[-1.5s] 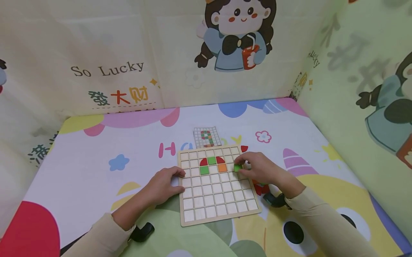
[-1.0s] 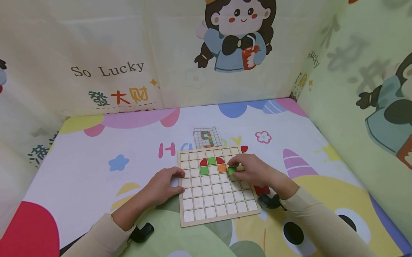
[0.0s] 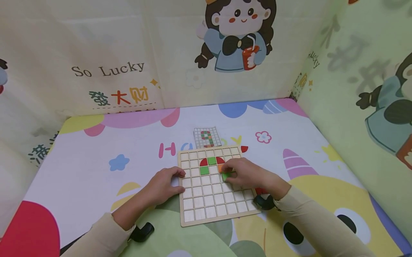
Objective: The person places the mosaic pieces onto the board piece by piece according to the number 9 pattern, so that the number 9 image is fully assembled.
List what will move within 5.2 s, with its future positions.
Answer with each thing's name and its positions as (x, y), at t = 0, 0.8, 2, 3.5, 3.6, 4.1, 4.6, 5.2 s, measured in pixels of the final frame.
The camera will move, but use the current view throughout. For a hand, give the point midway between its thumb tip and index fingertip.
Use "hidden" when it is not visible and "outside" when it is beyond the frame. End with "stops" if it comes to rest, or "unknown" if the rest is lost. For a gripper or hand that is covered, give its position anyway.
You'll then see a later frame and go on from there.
right hand: (224, 178) (222, 179) (224, 176) (251, 167) stops

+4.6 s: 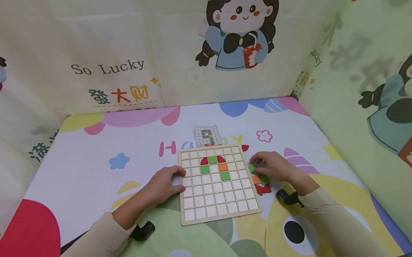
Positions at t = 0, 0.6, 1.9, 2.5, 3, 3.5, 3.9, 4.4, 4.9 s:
green square tile: (253, 168) (252, 166) (251, 163) (245, 163) (234, 166) (229, 168) (225, 172) (220, 174) (218, 175)
right hand: (252, 168) (252, 167) (252, 164) (247, 164) (235, 168) (228, 169) (224, 173) (219, 177) (217, 178)

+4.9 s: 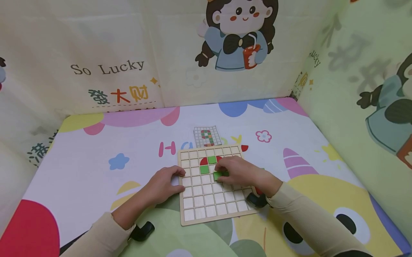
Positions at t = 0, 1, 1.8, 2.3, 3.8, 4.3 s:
right hand: (216, 178) (214, 181) (215, 182) (215, 178) (244, 148) (245, 150)

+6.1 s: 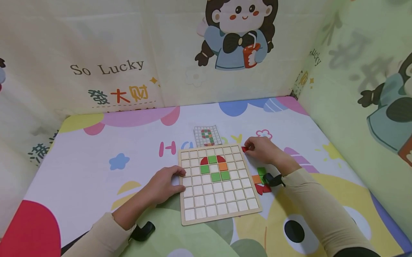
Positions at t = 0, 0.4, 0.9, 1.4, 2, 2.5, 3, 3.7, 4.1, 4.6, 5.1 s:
red quarter-circle tile: (245, 149) (245, 149) (245, 149) (245, 150) (246, 151) (246, 151) (241, 150) (230, 156) (222, 161) (214, 167) (211, 170)
right hand: (247, 151) (246, 150) (244, 150) (244, 151) (246, 151) (247, 150) (242, 150) (229, 157) (221, 164) (213, 170) (209, 173)

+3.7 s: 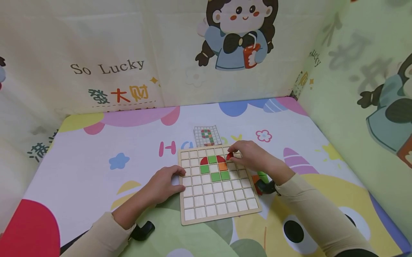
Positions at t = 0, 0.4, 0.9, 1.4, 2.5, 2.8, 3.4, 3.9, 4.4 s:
red quarter-circle tile: (230, 156) (222, 161) (214, 167) (211, 170) (210, 175) (210, 175) (210, 174) (208, 172) (207, 174)
right hand: (229, 157) (220, 164) (213, 169) (209, 172) (208, 177) stops

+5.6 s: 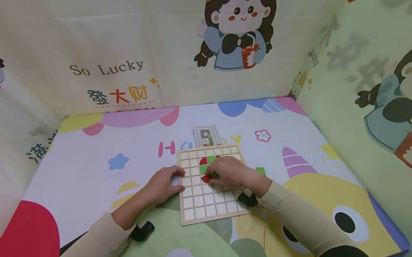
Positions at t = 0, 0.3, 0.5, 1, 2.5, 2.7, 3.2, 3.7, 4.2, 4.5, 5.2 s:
right hand: (207, 182) (207, 182) (206, 181) (206, 182) (231, 165) (237, 163) (250, 161) (258, 166) stops

